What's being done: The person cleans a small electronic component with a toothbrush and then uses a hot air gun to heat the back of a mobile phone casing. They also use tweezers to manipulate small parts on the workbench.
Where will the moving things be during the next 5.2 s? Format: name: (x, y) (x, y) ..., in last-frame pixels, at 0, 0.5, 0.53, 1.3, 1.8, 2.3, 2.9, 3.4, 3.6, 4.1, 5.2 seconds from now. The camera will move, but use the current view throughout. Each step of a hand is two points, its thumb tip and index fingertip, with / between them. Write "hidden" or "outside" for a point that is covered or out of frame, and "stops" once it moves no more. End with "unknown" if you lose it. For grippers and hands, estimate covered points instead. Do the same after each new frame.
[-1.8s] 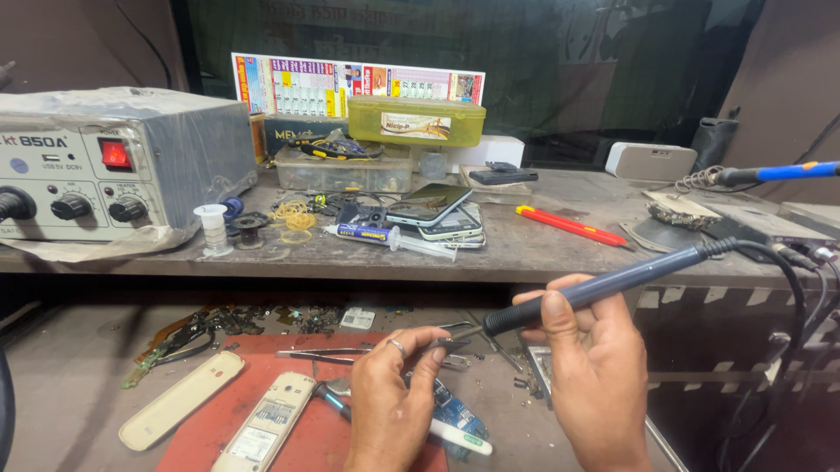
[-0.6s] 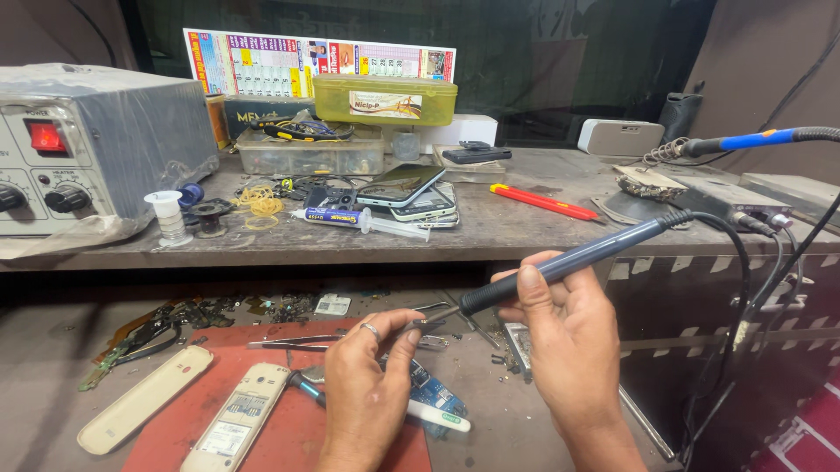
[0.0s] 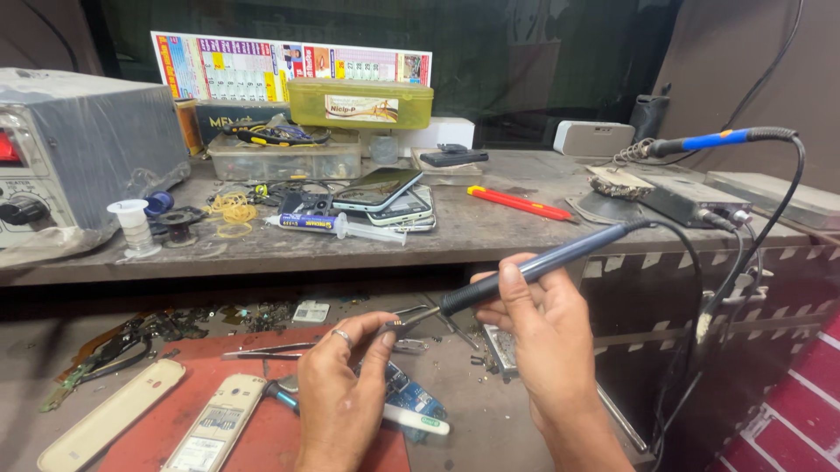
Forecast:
grey-blue soldering iron: (541, 265) (537, 258) (535, 258) (534, 264) (541, 266) (550, 262) (542, 260) (538, 264) (538, 263) (538, 263) (597, 235)
right hand: (510, 265)/(497, 269) (515, 261)/(500, 268) (513, 261)/(498, 268) (509, 261)/(496, 269) (505, 266)/(492, 271) (516, 263)/(501, 270) (512, 261)/(496, 267) (510, 265)/(494, 272) (510, 265)/(494, 271) (510, 262)/(493, 270) (561, 244)/(575, 239)

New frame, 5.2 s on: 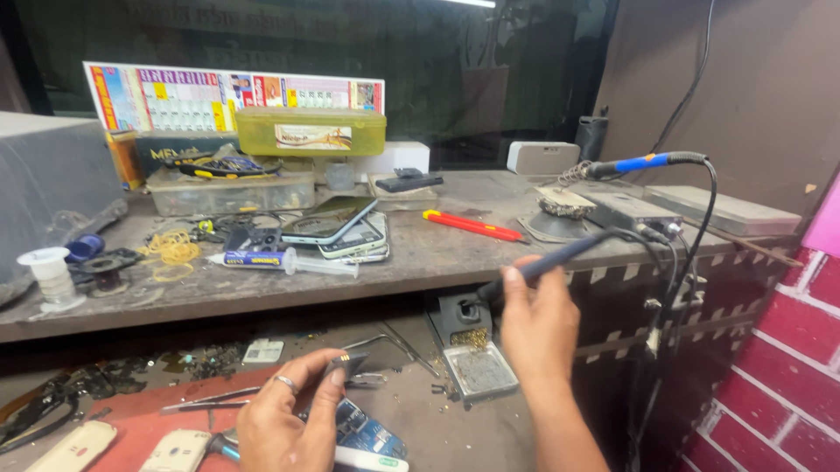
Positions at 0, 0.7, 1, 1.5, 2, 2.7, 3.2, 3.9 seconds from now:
grey-blue soldering iron: (538, 266) (504, 271) (499, 290) (504, 319) stops
black phone battery: (344, 364) (341, 369) (341, 369) (340, 367) (324, 365) (165, 427) outside outside
cream mobile phone body: (173, 458) (173, 458) (173, 458) (173, 458) (173, 458) outside outside outside
left hand: (338, 374)/(336, 353) (337, 375)/(334, 354) (340, 371)/(334, 357) (336, 373)/(333, 352) (314, 376)/(314, 348) outside/(159, 435) outside/(105, 455) outside
right hand: (510, 270)/(524, 264) (474, 290)/(486, 280) (473, 300)/(485, 292) (452, 343)/(468, 352) (328, 385)/(324, 342) (195, 431)/(201, 409) (207, 452)/(197, 430) outside

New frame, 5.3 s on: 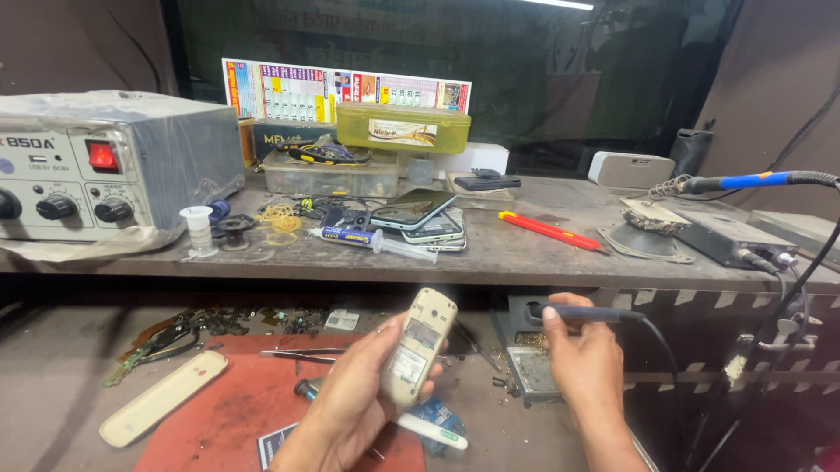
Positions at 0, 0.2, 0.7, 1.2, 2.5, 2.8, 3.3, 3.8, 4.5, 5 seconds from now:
grey-blue soldering iron: (587, 313) (596, 305) (548, 290) (497, 294) (494, 305) (494, 308) (502, 305) (495, 306) stops
cream mobile phone body: (417, 347) (414, 345) (401, 338) (400, 340) stops
left hand: (395, 318)/(424, 319) (391, 325)/(420, 311) (375, 322)/(409, 299) (374, 324)/(410, 303) (375, 326)/(412, 310) stops
right hand: (545, 314)/(554, 304) (563, 301)/(569, 293) (530, 294)/(504, 302) (474, 305)/(459, 315) (472, 310)/(456, 320) (473, 312)/(457, 319) (482, 311)/(463, 321) (477, 313)/(460, 321) stops

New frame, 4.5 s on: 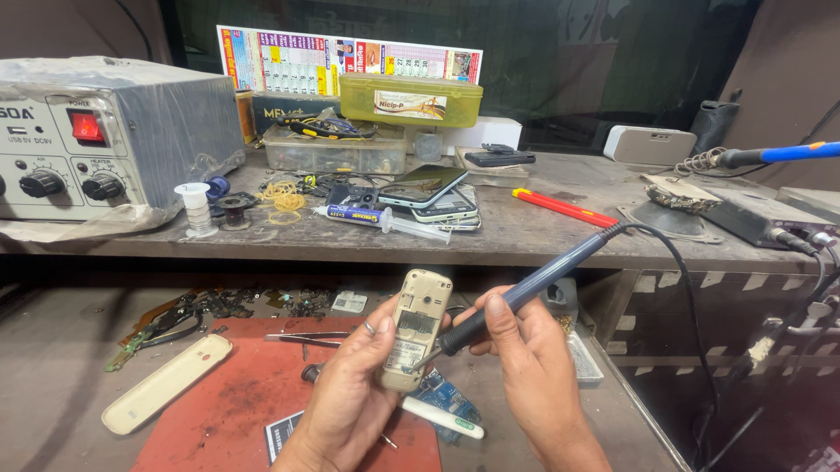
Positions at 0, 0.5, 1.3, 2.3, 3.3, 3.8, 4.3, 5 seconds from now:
grey-blue soldering iron: (525, 291) (526, 292) (528, 292) (527, 296) (527, 296) (528, 289) (550, 287) (537, 294)
right hand: (497, 298)/(476, 306) (497, 299)/(477, 306) (498, 300)/(477, 309) (495, 300)/(476, 308) (494, 304)/(479, 308) (496, 299)/(480, 305) (515, 294)/(494, 298) (506, 296)/(487, 301)

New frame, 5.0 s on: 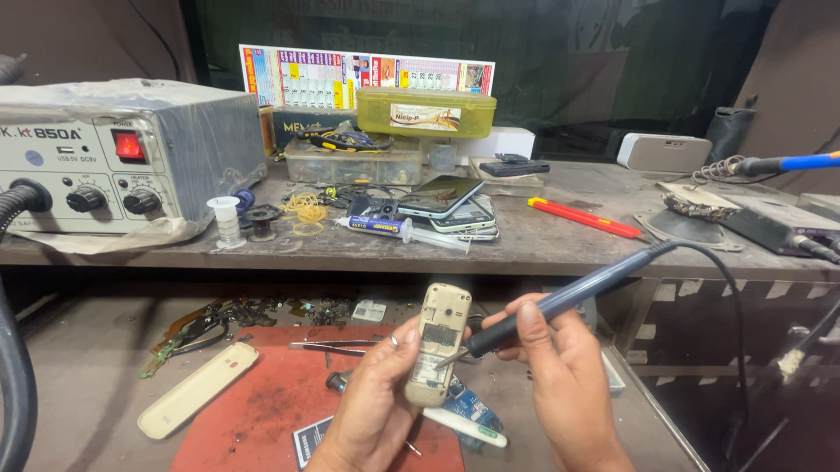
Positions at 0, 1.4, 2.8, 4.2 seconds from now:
cream mobile phone body: (437, 345) (436, 364) (434, 362) (430, 359)
right hand: (527, 304)/(507, 309) (531, 296)/(510, 298) (509, 304)/(499, 307) (514, 307)/(502, 302)

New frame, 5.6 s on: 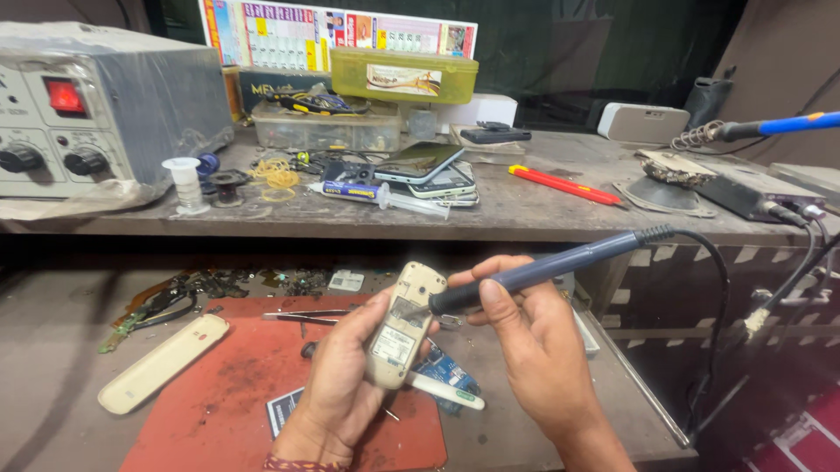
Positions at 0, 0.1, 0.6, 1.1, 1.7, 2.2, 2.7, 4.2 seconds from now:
cream mobile phone body: (404, 325) (405, 324) (397, 320) (386, 321) (384, 323) (385, 323) (334, 342) (379, 408)
left hand: (379, 297)/(415, 288) (379, 297)/(415, 288) (374, 295)/(410, 275) (363, 295)/(399, 270) (358, 294)/(395, 281) (359, 295)/(394, 280) (331, 302)/(365, 305) (371, 374)/(371, 360)
right hand: (490, 285)/(475, 273) (487, 287)/(477, 275) (491, 273)/(476, 274) (508, 272)/(494, 267) (482, 283)/(472, 277) (490, 282)/(477, 276) (511, 270)/(491, 266) (498, 291)/(478, 294)

